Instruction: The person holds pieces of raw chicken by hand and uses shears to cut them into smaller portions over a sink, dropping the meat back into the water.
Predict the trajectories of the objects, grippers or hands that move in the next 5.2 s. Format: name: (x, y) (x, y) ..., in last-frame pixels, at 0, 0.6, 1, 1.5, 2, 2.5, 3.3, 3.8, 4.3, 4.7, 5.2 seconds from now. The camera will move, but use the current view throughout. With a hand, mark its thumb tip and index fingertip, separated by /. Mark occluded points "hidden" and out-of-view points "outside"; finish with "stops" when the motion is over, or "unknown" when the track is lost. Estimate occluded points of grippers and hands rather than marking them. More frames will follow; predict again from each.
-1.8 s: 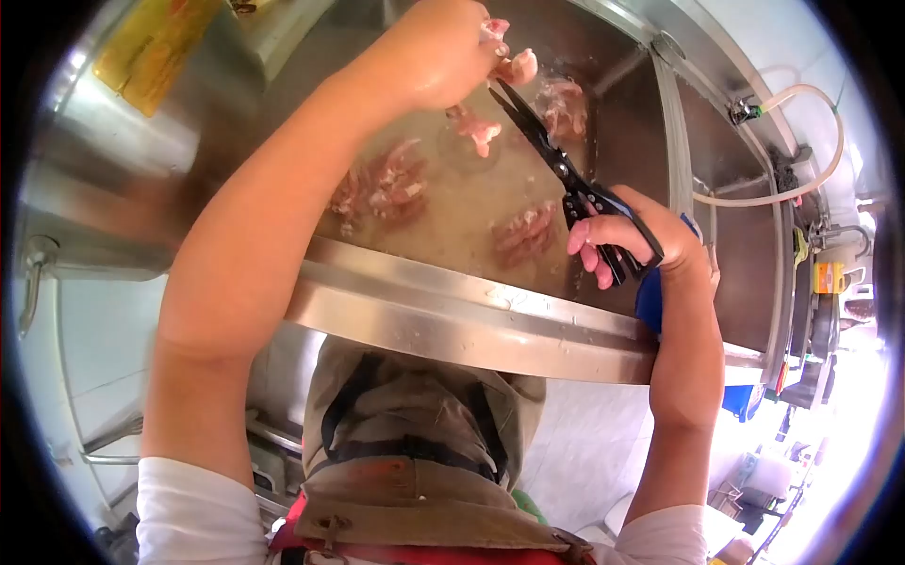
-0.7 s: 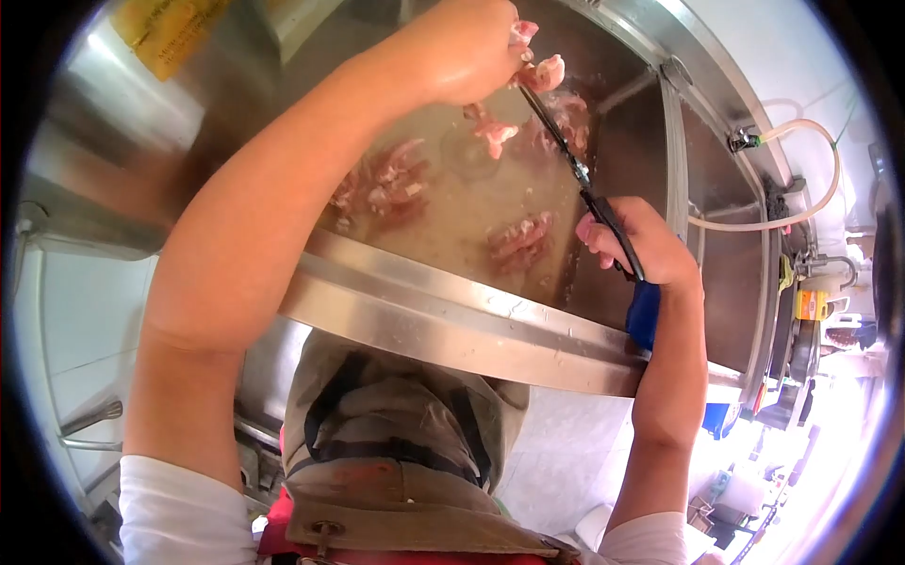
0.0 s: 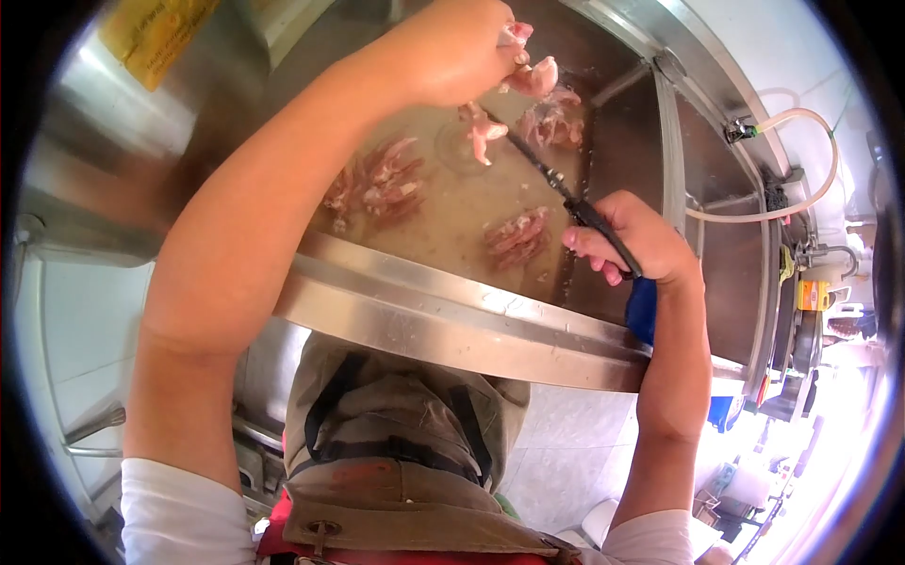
black kitchen shears: (561, 188) (575, 177) (570, 181) (582, 172) (596, 176) (591, 173) (608, 159) (627, 180) (645, 174) (639, 174) (638, 166)
bony raw chicken piece: (512, 85) (515, 90) (508, 84) (518, 88) (521, 89) (527, 120) (482, 72) (459, 61) (435, 67) (441, 79) (457, 89)
left hand: (515, 53)/(495, 57) (519, 53)/(495, 58) (522, 55)/(502, 68) (530, 64)/(514, 67) (532, 68)/(521, 73) (535, 106)/(524, 101) (505, 72)/(516, 65) (478, 78)/(512, 67) (535, 92)/(509, 81) (536, 112)/(510, 101) (535, 124)/(516, 99)
right hand: (569, 239)/(589, 254) (575, 229)/(599, 248) (568, 225)/(598, 254) (594, 223)/(604, 220) (608, 220)/(621, 220) (602, 220)/(622, 227) (613, 215)/(630, 205) (626, 247)/(668, 266) (668, 239)/(678, 233) (673, 234)/(684, 230) (700, 209)/(703, 197)

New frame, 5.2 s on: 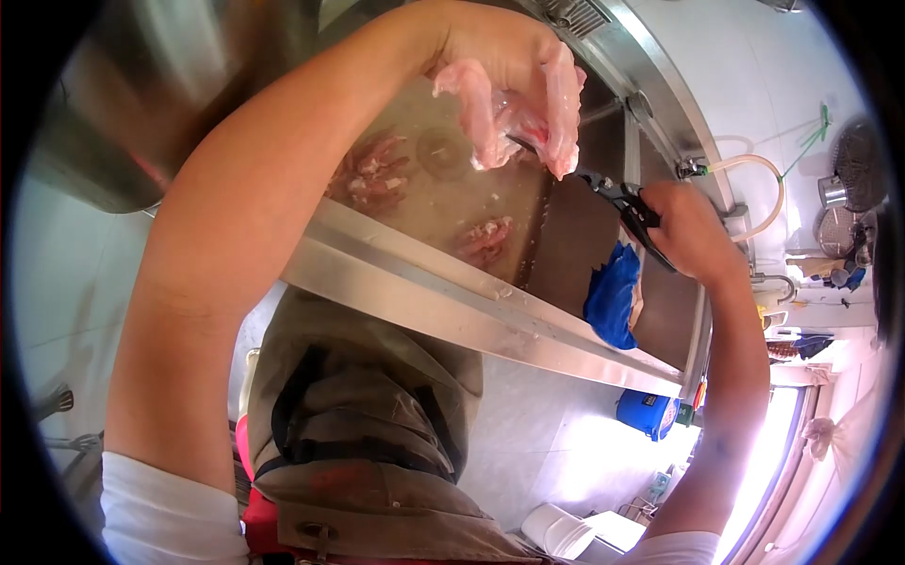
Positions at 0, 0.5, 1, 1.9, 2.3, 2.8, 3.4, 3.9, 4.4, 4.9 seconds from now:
black kitchen shears: (609, 189) (605, 184) (602, 183) (573, 211) (553, 207) (559, 186) (559, 216) (584, 178) (584, 165) (616, 169)
bony raw chicken piece: (520, 116) (519, 117) (516, 111) (526, 70) (521, 84) (547, 86) (546, 114) (533, 78) (560, 121) (579, 136)
left hand: (573, 153)/(555, 132) (575, 164)/(553, 136) (556, 144)/(546, 140) (548, 78)/(550, 92) (556, 78)/(543, 98) (570, 78)/(561, 89) (562, 127)/(554, 103) (559, 66)/(543, 70) (566, 110)/(570, 111) (564, 136)/(580, 113)
right hand: (653, 225)/(657, 217) (647, 221)/(649, 207) (648, 219)/(652, 207) (572, 271)/(553, 298) (548, 262)/(520, 294) (543, 229)/(527, 250) (565, 267)/(544, 301) (565, 209)/(544, 224) (564, 206)/(555, 192) (581, 186)/(566, 184)

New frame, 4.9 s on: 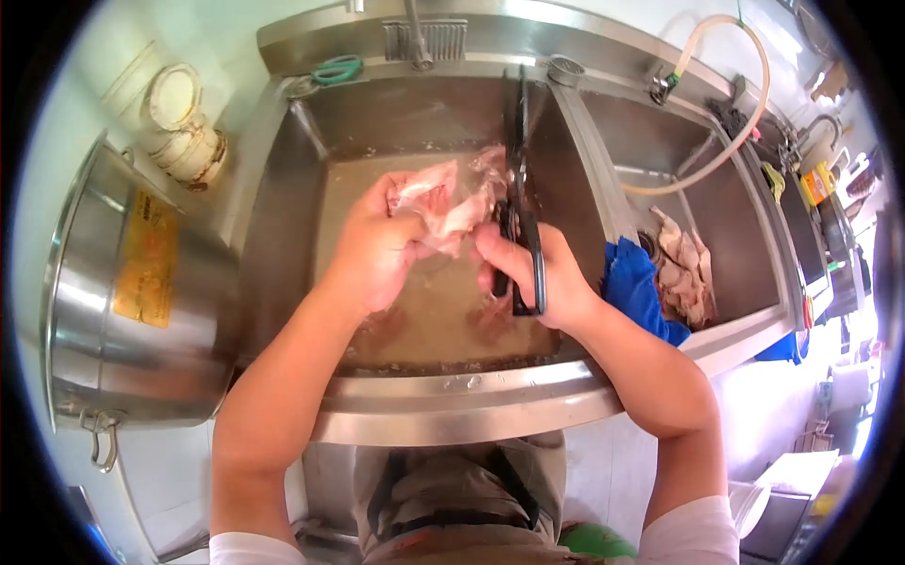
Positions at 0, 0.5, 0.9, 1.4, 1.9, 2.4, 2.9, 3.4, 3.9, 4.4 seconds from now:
black kitchen shears: (518, 198) (518, 182) (466, 267) (462, 276) (467, 257) (471, 274) (472, 259) (476, 248) (463, 275) (474, 256)
bony raw chicken piece: (447, 203) (475, 256) (351, 182) (365, 190) stops
left hand: (422, 225)/(435, 179) (451, 201)/(488, 216) (315, 160)/(355, 150) (328, 164)/(367, 151) (329, 167)/(368, 154) (327, 163)/(368, 148) (327, 167)/(320, 202) (322, 169)/(326, 185) (335, 163)/(367, 159) (326, 166)/(366, 148)
right hand: (482, 251)/(477, 251) (497, 236)/(487, 247) (470, 324)/(501, 328) (465, 311)/(496, 319) (468, 302)/(500, 309) (477, 310)/(513, 313) (475, 297)/(510, 305) (474, 289)/(516, 303) (472, 311)/(504, 308) (483, 297)/(507, 291)

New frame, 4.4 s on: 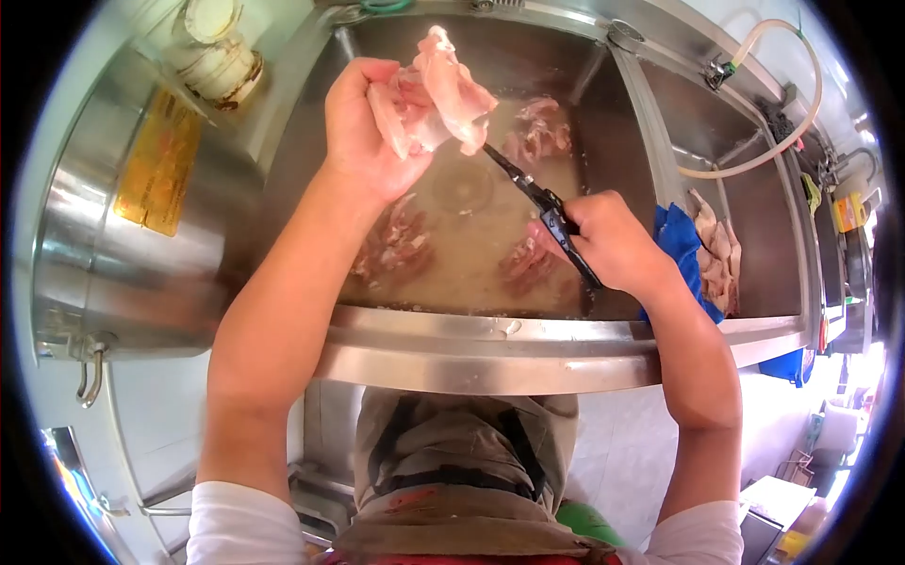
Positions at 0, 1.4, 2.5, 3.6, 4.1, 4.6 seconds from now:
black kitchen shears: (532, 191) (572, 144) (606, 160) (616, 161) (645, 151) (637, 136)
bony raw chicken piece: (433, 99) (529, 211) (541, 161) (556, 164) (582, 137) (576, 139)
left hand: (388, 69)/(435, 56) (519, 149)/(544, 157) (508, 158)/(495, 168) (532, 155)/(539, 166) (462, 122)/(465, 133) (481, 204)/(480, 198)
right hand: (538, 235)/(561, 235) (545, 177)/(538, 190) (576, 156)/(578, 169) (580, 155)/(579, 165) (611, 142)/(610, 150) (604, 144)/(599, 155)

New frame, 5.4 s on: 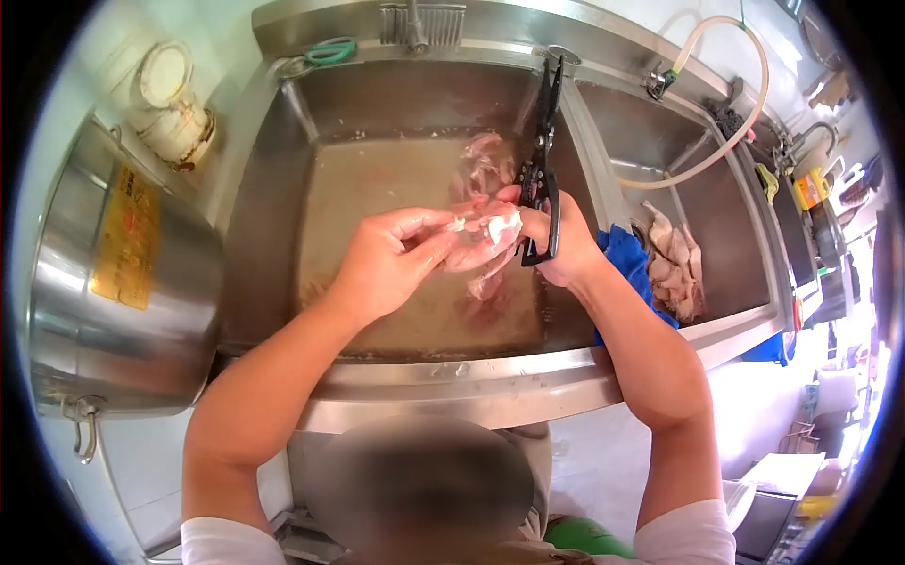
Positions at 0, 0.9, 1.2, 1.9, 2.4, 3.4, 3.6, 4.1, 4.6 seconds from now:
black kitchen shears: (542, 158) (551, 158) (534, 158) (459, 220) (475, 216) (497, 216) (487, 210) (508, 185) (514, 181)
bony raw chicken piece: (481, 240) (488, 270) (466, 244) (378, 122) (384, 118) (419, 252) (396, 220) (459, 245) (465, 233)
left hand: (451, 236)/(452, 228) (469, 224)/(479, 228) (446, 208)/(452, 204) (354, 142)/(355, 121) (355, 146)/(353, 119) (402, 244)/(408, 245) (392, 209)/(392, 197) (456, 216)/(444, 198) (420, 209)/(427, 185)
right hand: (509, 212)/(499, 200) (507, 228)/(498, 205) (501, 218)/(497, 197) (476, 269)/(490, 241) (499, 254)/(511, 238) (519, 255)/(528, 255) (506, 253)/(518, 250) (480, 227)/(468, 224) (495, 208)/(477, 218)

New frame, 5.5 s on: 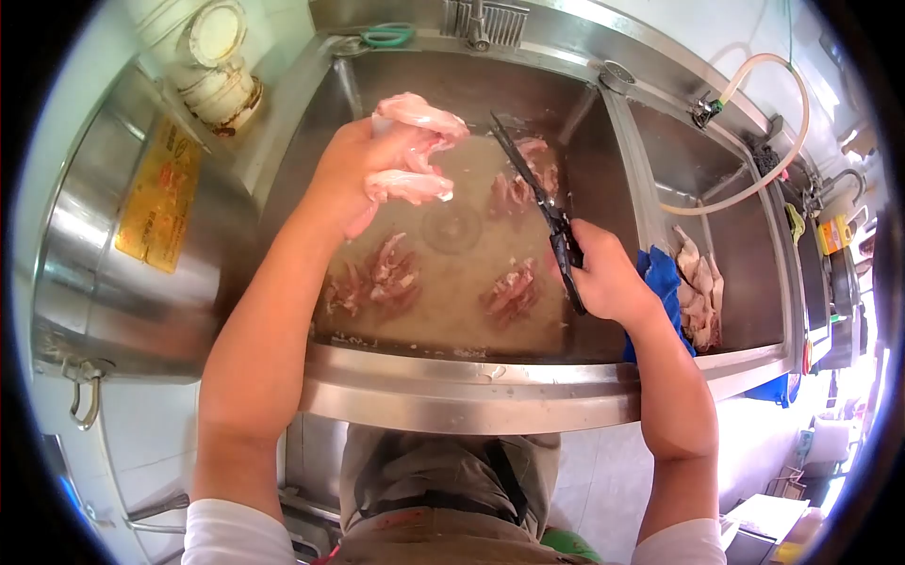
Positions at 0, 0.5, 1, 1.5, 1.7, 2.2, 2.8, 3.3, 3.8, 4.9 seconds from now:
black kitchen shears: (553, 215) (538, 225) (521, 237) (523, 231) (546, 214) (558, 189) (598, 180) (583, 178) (586, 177) (584, 240)
bony raw chicken piece: (416, 147) (409, 164) (405, 176) (389, 160) (405, 168) (518, 230) (512, 242) (519, 263) (510, 259) (475, 258)
left hand: (441, 168)/(448, 137) (424, 112)/(433, 130) (425, 132)/(442, 145) (389, 104)/(406, 130) (424, 136)/(423, 130) (527, 206)/(519, 201) (480, 216)/(492, 189) (518, 237)/(525, 219) (503, 219)/(500, 217) (469, 197)/(466, 202)
right hand: (553, 257)/(567, 251) (563, 267)/(569, 253) (555, 276)/(566, 264) (555, 266)/(563, 253) (548, 258)/(559, 253) (529, 221)/(532, 235) (551, 225)/(552, 229) (538, 235)/(536, 235) (548, 238)/(540, 229) (656, 278)/(657, 276)

